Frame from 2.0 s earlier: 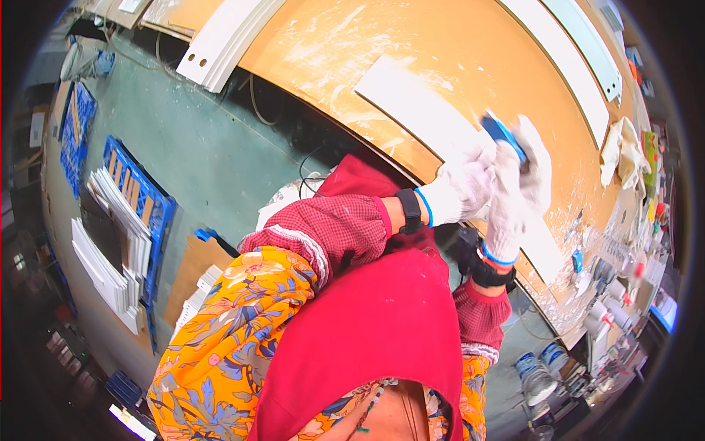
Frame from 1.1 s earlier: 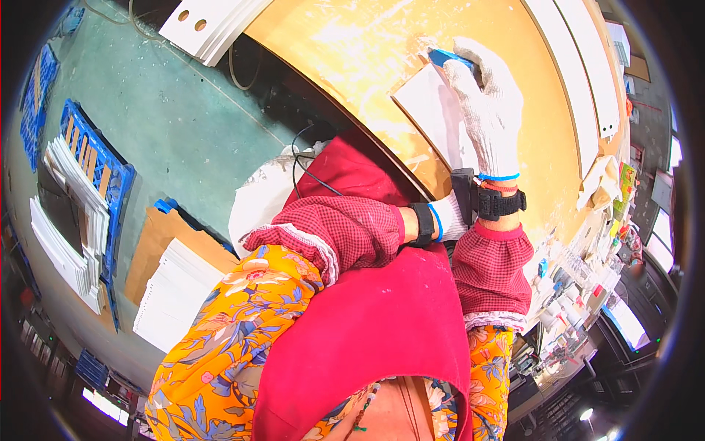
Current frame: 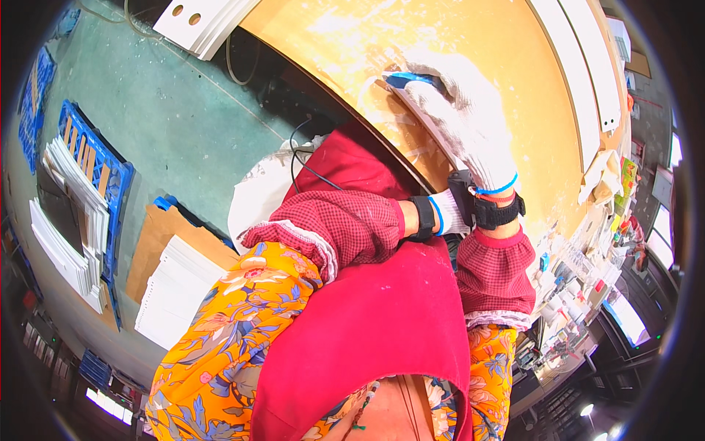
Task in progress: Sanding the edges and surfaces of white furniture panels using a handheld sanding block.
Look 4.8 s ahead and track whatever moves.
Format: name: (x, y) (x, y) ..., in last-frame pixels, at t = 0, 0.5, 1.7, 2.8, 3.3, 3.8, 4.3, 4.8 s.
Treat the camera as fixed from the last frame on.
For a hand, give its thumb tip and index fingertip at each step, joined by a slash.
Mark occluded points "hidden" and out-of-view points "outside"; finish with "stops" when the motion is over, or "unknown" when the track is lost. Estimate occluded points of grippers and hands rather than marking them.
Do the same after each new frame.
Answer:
blue sanding block: (412, 80) (434, 66) (511, 306) (509, 273) (510, 271) (522, 266) (532, 258) (552, 212)
long white furniture panel: (454, 149) (457, 149) (480, 172) (485, 181) (483, 179) (486, 184) (477, 171) (468, 160)
left hand: (492, 187)/(507, 187) (491, 195)/(505, 192) (462, 179)/(478, 154) (463, 183)/(504, 162) (463, 181)/(503, 158) (462, 190)/(501, 161) (468, 202)/(482, 184) (483, 212)/(499, 201)
right hand: (416, 91)/(414, 63) (436, 83)/(439, 54) (509, 314)/(515, 310) (508, 278)/(512, 276) (507, 277)/(513, 275) (520, 271)/(522, 269) (532, 259)/(537, 252) (550, 222)/(562, 210)

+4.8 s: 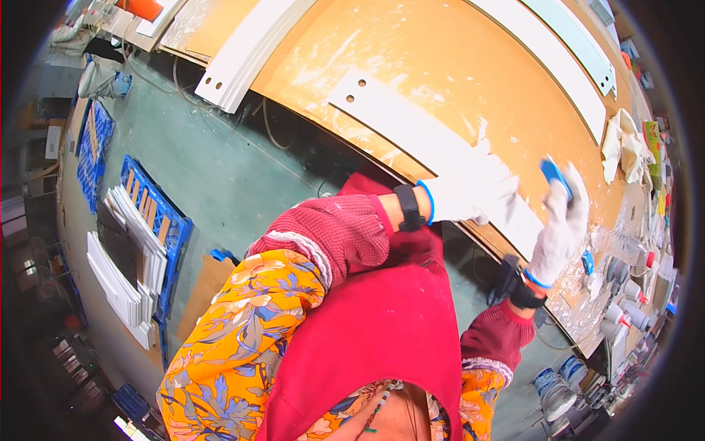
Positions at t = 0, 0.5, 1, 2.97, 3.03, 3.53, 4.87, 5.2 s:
blue sanding block: (555, 178) (392, 66) (388, 63) (576, 255) (572, 278) (547, 329) (558, 265) (586, 201)
long white furniture panel: (452, 154) (444, 154) (438, 151) (464, 174) (464, 174) (474, 185) outside (251, 29)
left hand: (491, 207)/(504, 190) (484, 227)/(496, 216) (485, 232)/(496, 225) (448, 263)/(467, 247) (435, 267)/(452, 254) (473, 227)/(510, 200) outside outside
right hand: (557, 188)/(567, 172) (394, 67)/(397, 54) (386, 68)/(389, 55) (578, 264)/(585, 245) (573, 283)/(580, 268) (547, 337)/(556, 326) (559, 276)/(564, 264) (593, 211)/(594, 202)

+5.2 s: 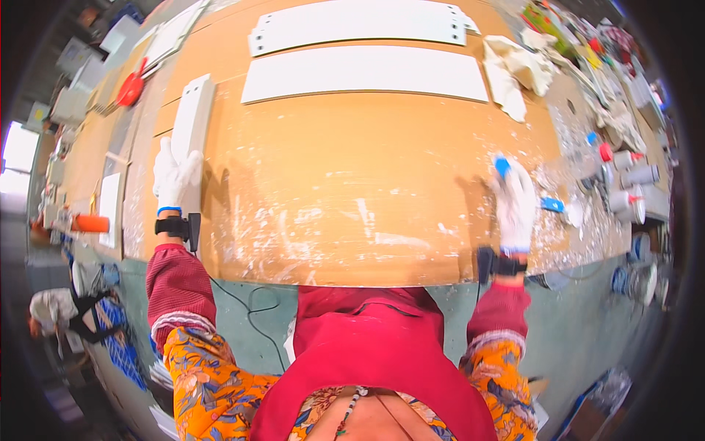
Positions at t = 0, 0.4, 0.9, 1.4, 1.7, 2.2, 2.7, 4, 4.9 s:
blue sanding block: (502, 168) (488, 92) (499, 153) (530, 251) (459, 212) (249, 229) (249, 230) (253, 222) (432, 220)
long white furniture panel: (366, 71) (374, 68) (362, 137) (361, 255) (348, 261) (337, 241) (338, 241) (339, 242) (338, 259)
left hand: (202, 155)/(175, 143) (265, 102)/(248, 96) (268, 154)/(246, 148) (273, 275)/(246, 254) (365, 279)/(352, 254) (384, 258)/(386, 231) (395, 262)/(396, 234) (398, 261)/(401, 246) (393, 268)/(375, 238)
right hand: (514, 171)/(511, 161) (496, 96)/(503, 91) (508, 155)/(505, 150) (539, 257)/(537, 244) (462, 226)/(463, 203) (251, 235)/(245, 219) (250, 236)/(245, 222) (254, 224)/(249, 206) (434, 218)/(423, 201)

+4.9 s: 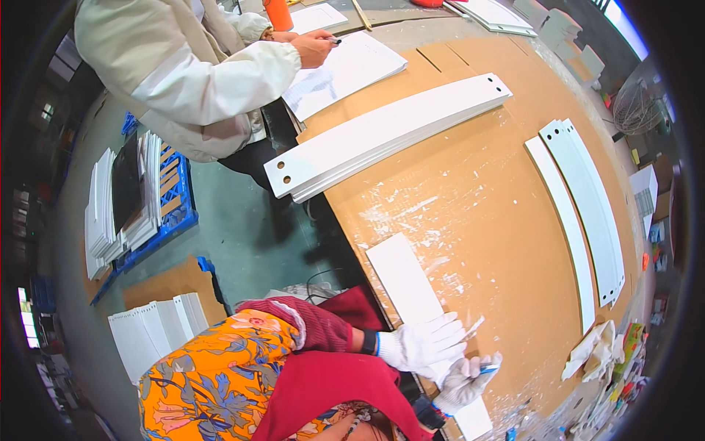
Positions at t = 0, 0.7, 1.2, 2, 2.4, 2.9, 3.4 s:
blue sanding block: (487, 369) (489, 361) (525, 330) (529, 331) (528, 324) (527, 314) hidden
long white furniture panel: (427, 325) (429, 315) (451, 303) (464, 285) (468, 274) (464, 219) (467, 240)
left hand: (441, 369)/(461, 343) (445, 356)/(468, 338) (475, 334)/(484, 328) (481, 337)/(487, 324) (499, 334)/(493, 343) (310, 64)/(326, 62) (326, 87)/(341, 82)
right hand: (490, 371)/(497, 354) (495, 359)/(497, 351) (531, 329)/(530, 321) (532, 327)/(535, 316) (541, 314)/(539, 305) (544, 302)/(538, 294) (552, 303)/(544, 295)

